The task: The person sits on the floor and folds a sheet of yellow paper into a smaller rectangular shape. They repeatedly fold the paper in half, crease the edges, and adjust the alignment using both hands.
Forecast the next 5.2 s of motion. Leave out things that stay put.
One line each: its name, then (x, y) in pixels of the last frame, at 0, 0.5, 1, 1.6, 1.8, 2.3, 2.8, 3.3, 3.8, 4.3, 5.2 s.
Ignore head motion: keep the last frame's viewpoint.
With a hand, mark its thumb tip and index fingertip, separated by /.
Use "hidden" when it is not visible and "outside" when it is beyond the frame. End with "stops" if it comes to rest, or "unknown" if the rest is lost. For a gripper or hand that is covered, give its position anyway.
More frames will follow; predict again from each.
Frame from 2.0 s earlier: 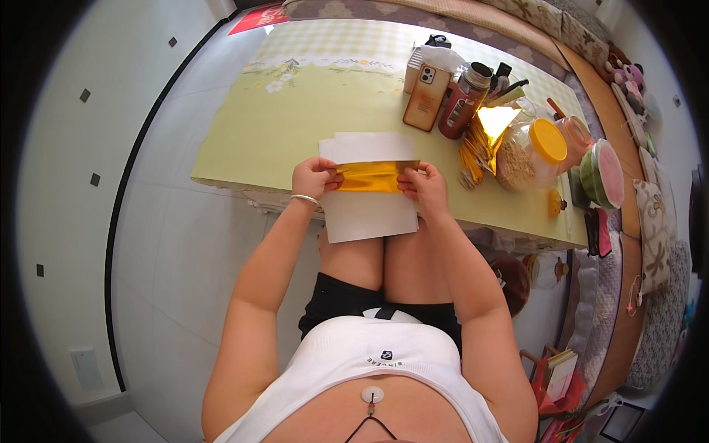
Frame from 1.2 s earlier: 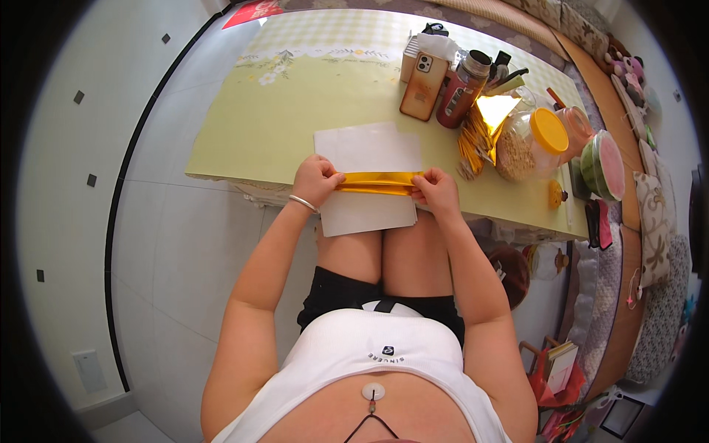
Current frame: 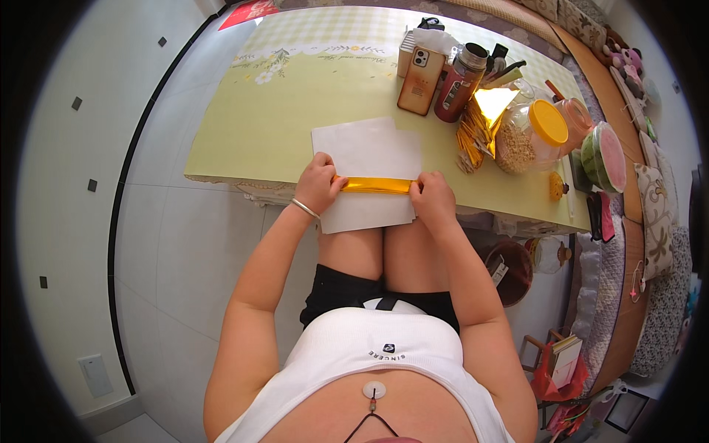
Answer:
gold foil paper sheet with white back: (374, 179) (375, 179) (373, 177) (376, 178) (375, 175) (395, 174) (382, 173) (373, 184) (378, 172) stops
left hand: (343, 179)/(331, 181) (345, 181)/(332, 184) (343, 178)/(332, 172) (363, 231)/(341, 182) (360, 202)/(342, 178) (373, 180)/(380, 181) (381, 217)/(379, 189) (351, 206)/(352, 200) (347, 172)/(343, 170) (388, 218)/(382, 174) (391, 209)/(383, 167)
right hand: (415, 183)/(419, 185) (414, 183)/(420, 183) (379, 209)/(379, 181) (417, 202)/(412, 179) (421, 195)/(412, 178) (428, 197)/(428, 170) (399, 202)/(402, 202) (390, 208)/(396, 203) (403, 168)/(414, 172) stops

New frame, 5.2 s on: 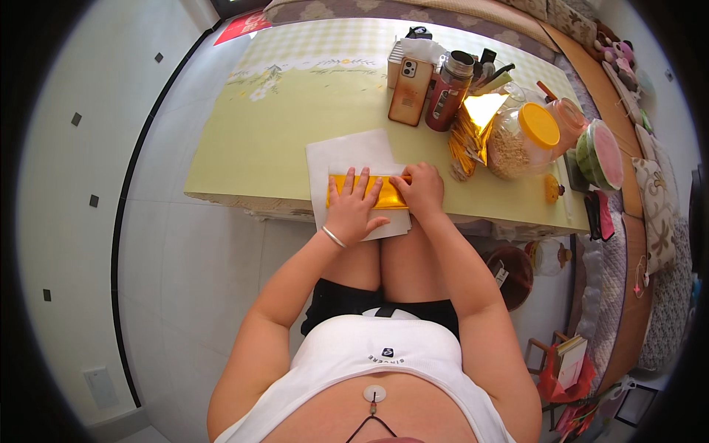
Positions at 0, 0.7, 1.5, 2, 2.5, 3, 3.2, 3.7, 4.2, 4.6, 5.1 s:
gold foil paper sheet with white back: (374, 187) (373, 185) (367, 174) (368, 171) (367, 167) (364, 167) (363, 168) (366, 183) stops
left hand: (387, 220)/(377, 179) (378, 229)/(374, 186) (359, 200)/(363, 193) (373, 186)/(365, 191) (374, 182)/(366, 187) (352, 183)/(344, 183) (326, 181)/(330, 162) (340, 212)/(355, 188) (336, 194)/(343, 188) (344, 180)/(337, 176) (342, 179)/(336, 176)
right hand: (393, 179)/(406, 180) (384, 216)/(379, 186) (394, 206)/(393, 196) (394, 189)/(402, 192) (389, 192)/(396, 170) (364, 228)/(367, 188) (367, 229)/(361, 195) (382, 205)/(374, 199) (364, 204)/(369, 199) (366, 196)/(372, 194) (365, 191)/(361, 174)

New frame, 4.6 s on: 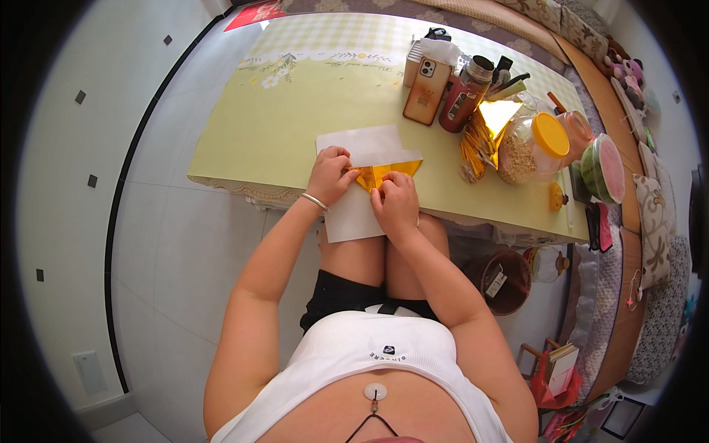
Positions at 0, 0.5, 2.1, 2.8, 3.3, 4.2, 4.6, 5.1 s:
gold foil paper sheet with white back: (376, 174) (378, 173) (386, 180) (386, 182) (388, 185) (384, 190) (378, 155) (381, 161)
left hand: (353, 173)/(347, 169) (351, 172)/(346, 169) (372, 177)/(376, 167) (359, 175)/(371, 150) (369, 177)/(382, 160) (349, 190)/(350, 178) (341, 162)/(338, 157) (337, 162)/(339, 157)
right hand: (375, 191)/(382, 190) (374, 186)/(372, 169) (398, 170)/(394, 169) (411, 166)/(411, 162) (401, 172)/(399, 166) (421, 189)/(414, 175) (417, 169)/(415, 165) (422, 171)/(418, 170)

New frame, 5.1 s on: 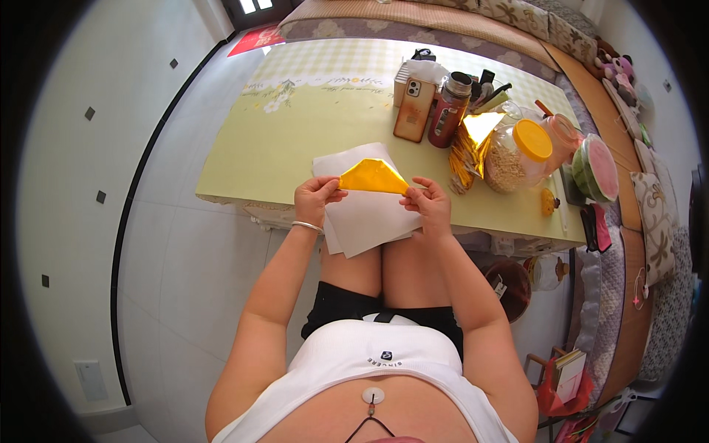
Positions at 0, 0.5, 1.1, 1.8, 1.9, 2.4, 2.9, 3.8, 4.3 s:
gold foil paper sheet with white back: (373, 177) (368, 161) (480, 128) stops
gold foil paper sheet with white back: (369, 202) (372, 197) (364, 184) (368, 192) (370, 196) (358, 187) (355, 182) stops
left hand: (333, 180)/(335, 176) (332, 180)/(331, 177) (465, 148)/(468, 150) (387, 178)/(377, 176) (356, 204)/(345, 182) (344, 226)/(337, 188) (326, 217)/(328, 216) (324, 205)/(318, 211) (350, 220)/(356, 196)
right hand: (412, 186)/(409, 185) (407, 198)/(407, 185) (387, 213)/(386, 198) (398, 223)/(392, 202) (400, 220)/(394, 205) (400, 225)/(391, 212) (403, 216)/(397, 203) (394, 188)/(404, 194) (382, 195)/(390, 170)

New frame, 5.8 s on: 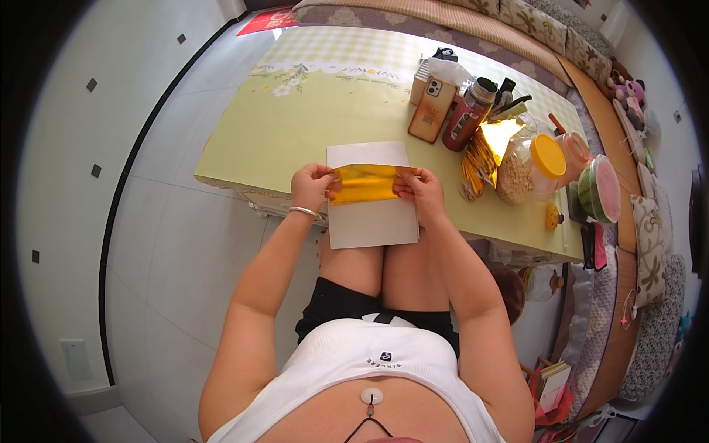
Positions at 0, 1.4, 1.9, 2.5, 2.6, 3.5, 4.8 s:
gold foil paper sheet with white back: (369, 183) (376, 187) (376, 186) (377, 186) (378, 185) (395, 192) (388, 192)
left hand: (333, 172)/(335, 170) (345, 194)/(336, 198) (344, 199)/(341, 194) (348, 205)/(369, 191) (332, 208)/(352, 191) (372, 183)/(375, 182) (375, 227)/(374, 206)
right hand: (404, 170)/(404, 174) (413, 187)/(418, 189) (411, 188)/(418, 190) (386, 214)/(394, 185) (404, 213)/(412, 186) (416, 225)/(416, 188) (403, 214)/(403, 211)

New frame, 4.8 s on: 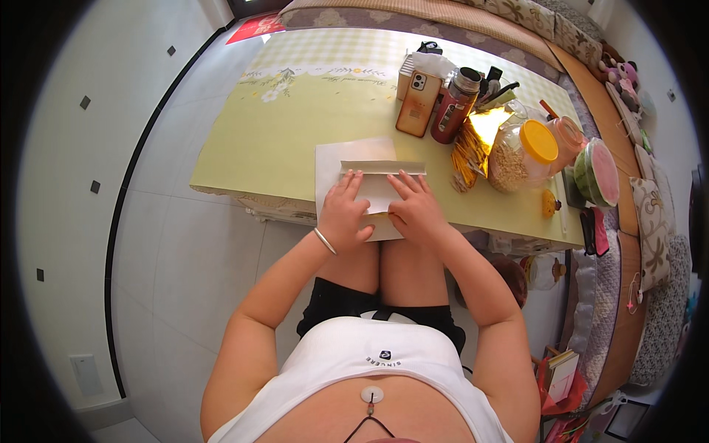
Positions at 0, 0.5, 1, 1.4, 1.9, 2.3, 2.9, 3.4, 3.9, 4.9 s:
left hand: (369, 225)/(366, 203) (362, 183)/(353, 185) (398, 218)/(394, 183) (399, 217)/(390, 180) (398, 218)/(399, 184) (392, 223)/(394, 183) (365, 209)/(361, 178) (382, 196)/(375, 198) (381, 196)/(375, 199) (350, 214)/(359, 195)
right hand: (395, 211)/(395, 207) (409, 179)/(417, 184) (409, 175)/(418, 179) (409, 174)/(418, 177) (420, 180)/(430, 184) (376, 213)/(392, 179) (413, 217)/(412, 207) (401, 196)/(408, 196) (375, 228)/(386, 191) (378, 219)/(379, 207)

